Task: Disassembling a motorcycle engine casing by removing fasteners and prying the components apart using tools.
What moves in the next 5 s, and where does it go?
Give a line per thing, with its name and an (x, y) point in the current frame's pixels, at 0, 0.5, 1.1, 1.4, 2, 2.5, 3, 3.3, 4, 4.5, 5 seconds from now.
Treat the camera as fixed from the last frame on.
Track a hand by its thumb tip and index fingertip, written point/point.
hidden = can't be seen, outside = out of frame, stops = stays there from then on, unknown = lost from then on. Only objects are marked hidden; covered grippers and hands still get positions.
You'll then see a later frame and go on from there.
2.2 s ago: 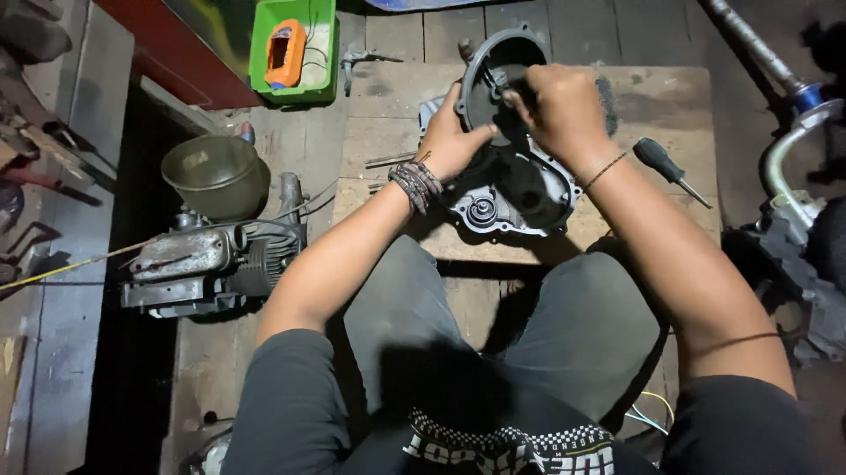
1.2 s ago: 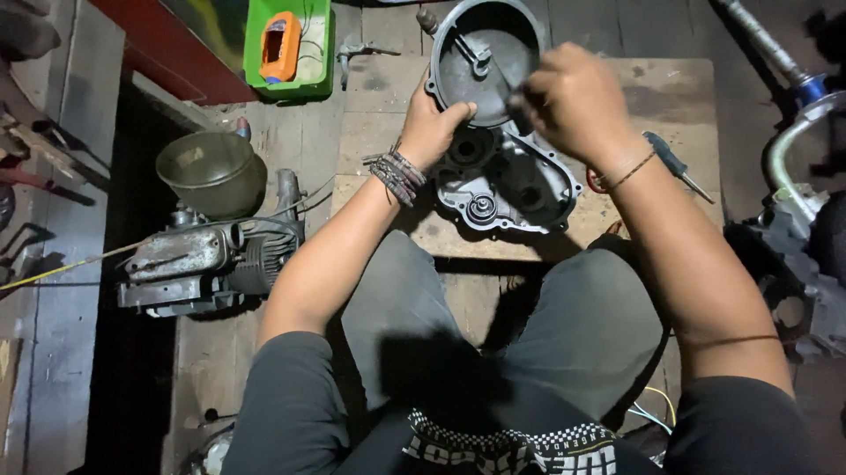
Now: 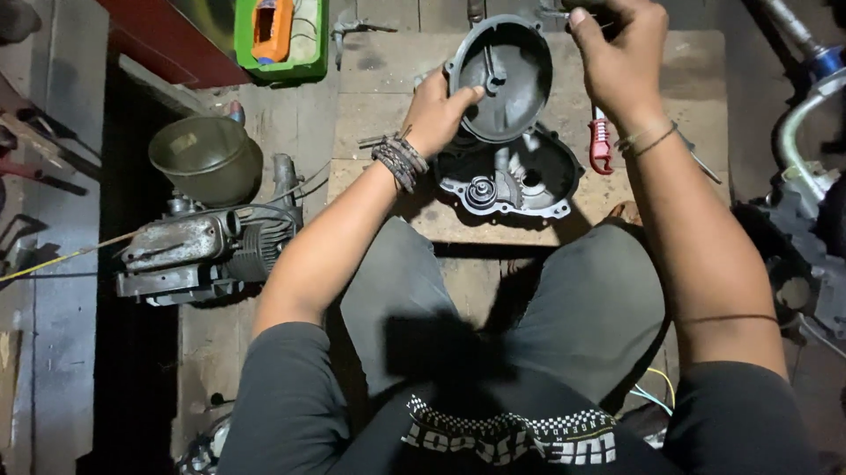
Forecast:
round gray metal clutch cover: (501, 79) (492, 52) (557, 68) (579, 84) (583, 91) (587, 102) (579, 109) (578, 113) (579, 106) stops
small dark scrap of sandpaper: (588, 11) (601, 66) hidden hidden hidden hidden hidden hidden hidden hidden hidden
left hand: (479, 88)/(474, 90) (479, 53)/(467, 38) (569, 56)/(520, 67) (570, 70)/(544, 86) (550, 82)/(533, 79) (539, 92)/(527, 89) (535, 97)/(521, 92) (522, 104)/(507, 99) (487, 108)/(476, 99) (497, 99)/(493, 83) (513, 112)/(512, 91)
right hand: (576, 10)/(570, 14) (608, 84)/(612, 78) (604, 66)/(611, 71) (597, 86)/(610, 88) (618, 87)/(618, 94) (620, 101)/(625, 107) (609, 104)/(611, 107) (608, 97)/(607, 101) (606, 74)/(609, 80) (662, 73)/(672, 68) (625, 104)/(635, 117)

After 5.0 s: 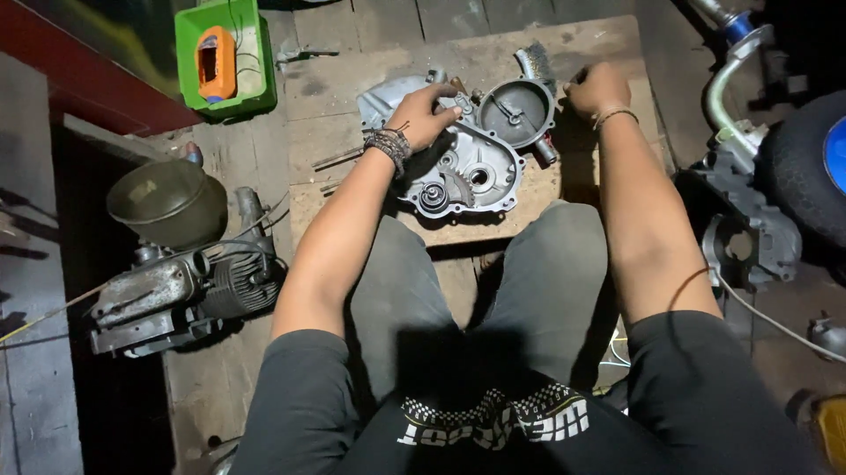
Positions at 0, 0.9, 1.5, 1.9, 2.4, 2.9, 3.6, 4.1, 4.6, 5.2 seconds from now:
round gray metal clutch cover: (516, 113) (516, 113) (516, 113) (516, 113) (516, 113) (516, 113) (516, 113) (514, 85) (405, 8) (309, 38)
long amber-handled screwdriver: hidden hidden hidden (472, 34) outside (495, 14) (505, 24) (513, 5) outside outside
left hand: (460, 109)/(456, 90) (397, 98)/(394, 89) (395, 96)/(390, 88) (401, 97)/(394, 89) (409, 97)/(401, 89) (426, 99)/(416, 85) (501, 92)/(475, 90) (502, 74)/(485, 73) (399, 43)/(375, 20) (307, 63)/(297, 70)
right hand: (566, 87)/(577, 98) (470, 89)/(459, 77) (458, 86)/(469, 78) (477, 41)/(476, 46) outside outside outside unknown

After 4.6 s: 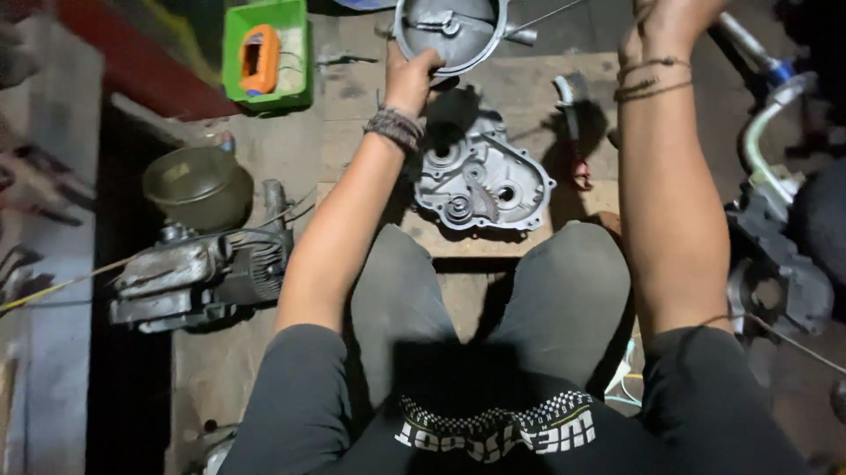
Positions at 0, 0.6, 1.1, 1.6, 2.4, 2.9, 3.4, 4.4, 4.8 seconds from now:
round gray metal clutch cover: (449, 26) (326, 62) (341, 44) (348, 39) (318, 55) (346, 50) (373, 53) (343, 45) (356, 60)
long amber-handled screwdriver: (568, 8) (585, 11) (568, 13) (501, 11) (497, 38) (501, 46) (501, 64) (513, 64) (532, 18)
left hand: (438, 58)/(417, 34) (348, 69)/(337, 74) (373, 61)/(370, 60) (382, 59)/(367, 59) (380, 59)/(373, 66) (382, 60)/(370, 74) (392, 64)/(379, 78) (366, 58)/(359, 69) (382, 58)/(381, 69)
right hand: outside outside outside (558, 5)/outside (529, 32)/(526, 24) (528, 49)/(529, 40) (507, 72)/(515, 67) (545, 66)/(538, 77) (541, 22)/(552, 12)

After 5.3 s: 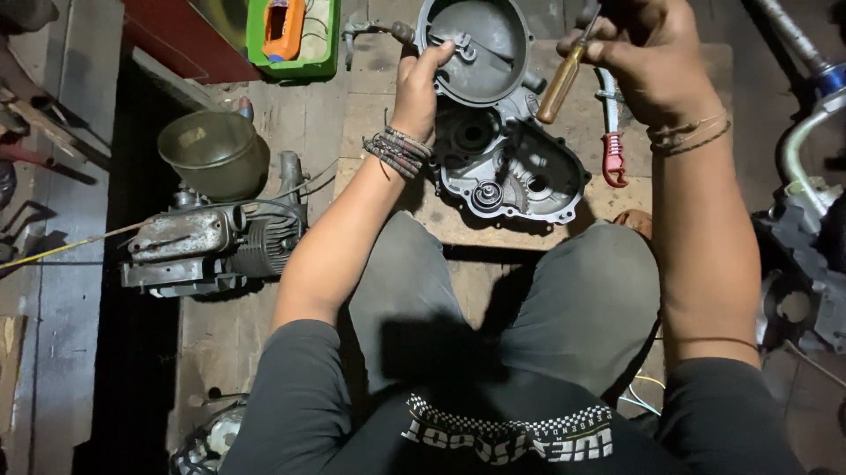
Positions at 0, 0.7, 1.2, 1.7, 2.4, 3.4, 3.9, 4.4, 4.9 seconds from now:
round gray metal clutch cover: (473, 47) (482, 46) (486, 46) (481, 48) (478, 49) (490, 57) (485, 47) (483, 43) (488, 50)
long amber-handled screwdriver: (582, 42) (695, 2) (676, 7) (638, 21) (629, 31) (568, 46) (647, 14) (593, 37) (641, 21)
small dark scrap of sandpaper: (612, 45) (635, 20) (639, 34) (601, 45) (601, 54) (605, 42) (607, 36) (568, 44) (605, 41)
left hand: (445, 44)/(453, 65) (446, 44)/(459, 47) (453, 54)/(441, 19) (456, 54)/(445, 13) (454, 55)/(443, 13) (470, 61)/(452, 21) (465, 59)/(447, 10) (458, 62)/(441, 6) (447, 60)/(434, 16)
right hand: (588, 44)/(601, 13) outside outside/(643, 4) (623, 3)/(602, 26) (613, 16)/(595, 37) (547, 42)/(574, 65) outside/(621, 34) (579, 21)/(568, 43) outside/(618, 14)

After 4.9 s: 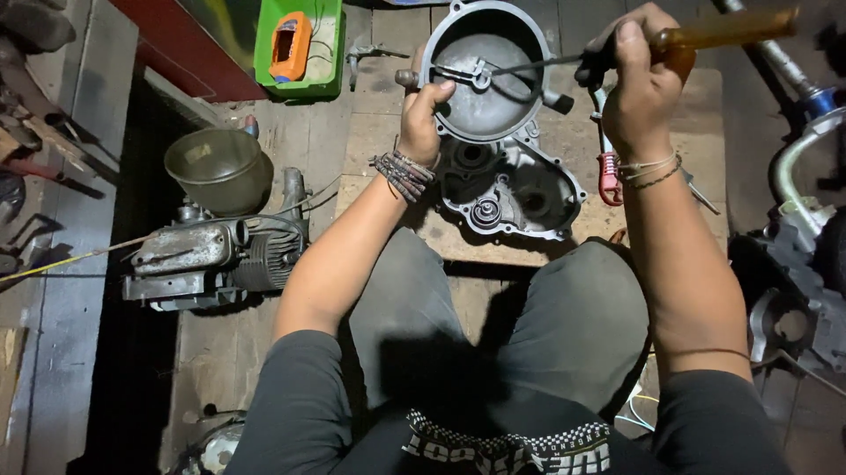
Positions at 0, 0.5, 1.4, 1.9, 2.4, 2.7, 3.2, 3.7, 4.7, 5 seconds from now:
round gray metal clutch cover: (485, 73) (496, 86) (507, 94) (555, 106) (595, 116) (592, 126) (583, 142) stops
long amber-handled screwdriver: (628, 47) (586, 70) (619, 61) (613, 92) (642, 107) (636, 117) (619, 122) (615, 127) (511, 88) (516, 98)
small dark scrap of sandpaper: (595, 66) (560, 82) (598, 66) hidden hidden hidden hidden hidden hidden hidden
left hand: (446, 81)/(434, 41) (467, 90)/(466, 46) (485, 96)/(482, 58) (545, 91)/(526, 88) (540, 95)/(528, 93) (507, 103)/(499, 103) (495, 118)/(490, 118) (486, 127)/(478, 124) (437, 168)/(423, 161) (447, 169)/(435, 156)
right hand: (624, 23)/(606, 41) (569, 58)/(572, 79) (635, 24)/(619, 57) (586, 102)/(599, 113) (623, 119)/(637, 129) (628, 130)/(642, 136) (615, 140)/(633, 144) (609, 144)/(633, 147) (509, 65)/(520, 72) (516, 78)/(528, 83)

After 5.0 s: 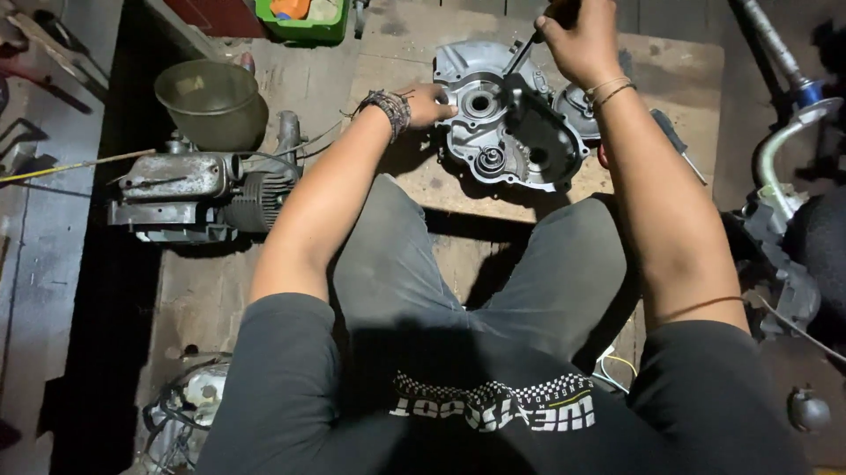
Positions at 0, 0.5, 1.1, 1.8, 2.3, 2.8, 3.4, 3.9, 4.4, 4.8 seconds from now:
long amber-handled screwdriver: (535, 37) (541, 33) (529, 38) (515, 39) (507, 58) (510, 55) (505, 43) (491, 51) (486, 50) (474, 62)
left hand: (457, 110)/(444, 99) (467, 104)/(459, 74) (468, 81)/(467, 69) (476, 80)/(469, 66) (469, 81)/(471, 60) (466, 93)/(467, 61) (465, 97)/(462, 62) (463, 98)/(462, 63) (460, 96)/(458, 61) (456, 91)/(456, 63)
right hand: (538, 15)/(549, 21) (528, 39)/(549, 30) (518, 37)/(517, 35) (503, 46)/(501, 37) (490, 66)/(490, 70) (492, 68)/(491, 72) (488, 59)/(487, 64) (484, 68)/(491, 74) (477, 67)/(479, 68) (471, 69)/(477, 70)

